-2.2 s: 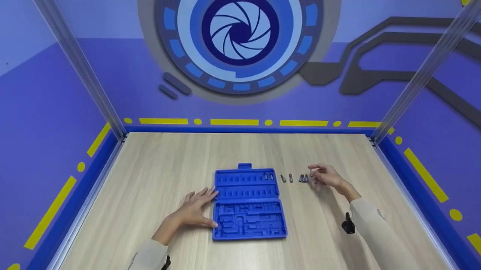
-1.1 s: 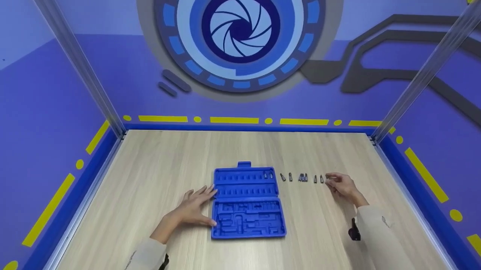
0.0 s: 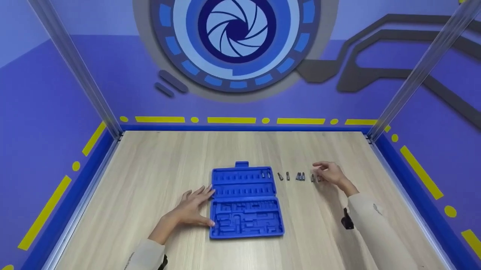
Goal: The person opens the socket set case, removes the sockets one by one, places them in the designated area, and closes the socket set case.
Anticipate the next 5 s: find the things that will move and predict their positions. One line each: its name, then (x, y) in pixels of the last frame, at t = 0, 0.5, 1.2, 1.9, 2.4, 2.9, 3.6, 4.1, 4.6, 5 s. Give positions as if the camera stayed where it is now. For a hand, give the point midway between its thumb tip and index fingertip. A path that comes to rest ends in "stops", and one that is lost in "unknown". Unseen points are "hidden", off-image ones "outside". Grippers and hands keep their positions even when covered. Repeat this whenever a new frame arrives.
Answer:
small metal bit socket: (263, 175) (263, 175) (263, 174) (263, 173) (263, 172) (264, 172) (274, 169) (293, 167) (313, 169) (329, 175)
right hand: (317, 171) (286, 172) (267, 174) (266, 176) (266, 177) (267, 178) (277, 171) (296, 169) (315, 171) (330, 176)

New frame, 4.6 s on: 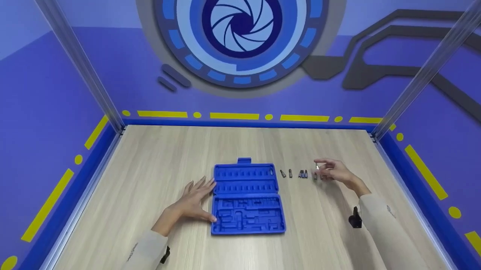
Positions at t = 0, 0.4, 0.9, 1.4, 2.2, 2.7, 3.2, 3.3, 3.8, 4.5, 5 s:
small metal bit socket: (316, 167) (332, 173) (333, 176) stops
right hand: (318, 169) (333, 175) (334, 179) (337, 178) (322, 162) (299, 160) (279, 165) (277, 167) (273, 172) stops

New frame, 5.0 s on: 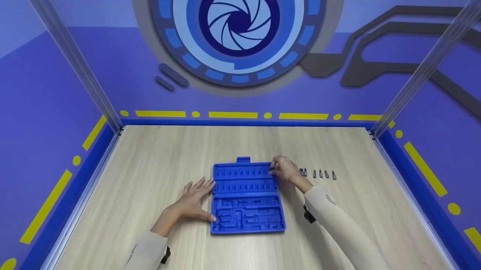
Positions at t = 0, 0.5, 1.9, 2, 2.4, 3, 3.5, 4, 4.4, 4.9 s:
small metal bit socket: (271, 167) (271, 166) (294, 163) (299, 164) (320, 166) (333, 173) (339, 174) stops
right hand: (274, 173) (274, 170) (297, 166) (301, 167) (322, 170) (336, 175) (341, 177) (340, 176) stops

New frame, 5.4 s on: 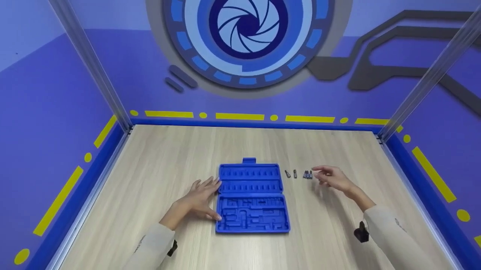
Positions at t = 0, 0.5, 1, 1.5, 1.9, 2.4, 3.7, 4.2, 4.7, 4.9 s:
blue plastic socket set case: (252, 197) (252, 197) (251, 196) (251, 196) (250, 193) (250, 187) (249, 195) (249, 197) (249, 190) (249, 185)
left hand: (224, 201) (223, 184) (222, 183) (221, 182) (221, 177) (224, 166) (227, 187) (233, 198) (232, 190) (231, 185)
right hand: (317, 175) (295, 179) (286, 182) (283, 183) (281, 176) (285, 167) (280, 186) (276, 198) (276, 192) (275, 186)

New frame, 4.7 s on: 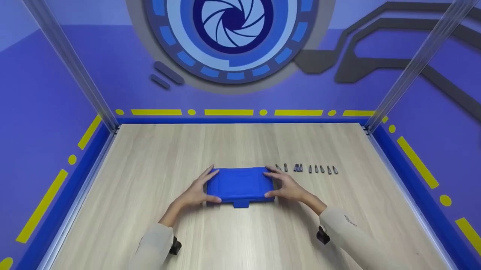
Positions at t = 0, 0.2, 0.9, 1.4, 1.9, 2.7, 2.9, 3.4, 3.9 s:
blue plastic socket set case: (240, 185) (240, 180) (240, 173) stops
left hand: (223, 187) (222, 181) (223, 174) stops
right hand: (267, 186) (266, 181) (262, 173) (247, 176) stops

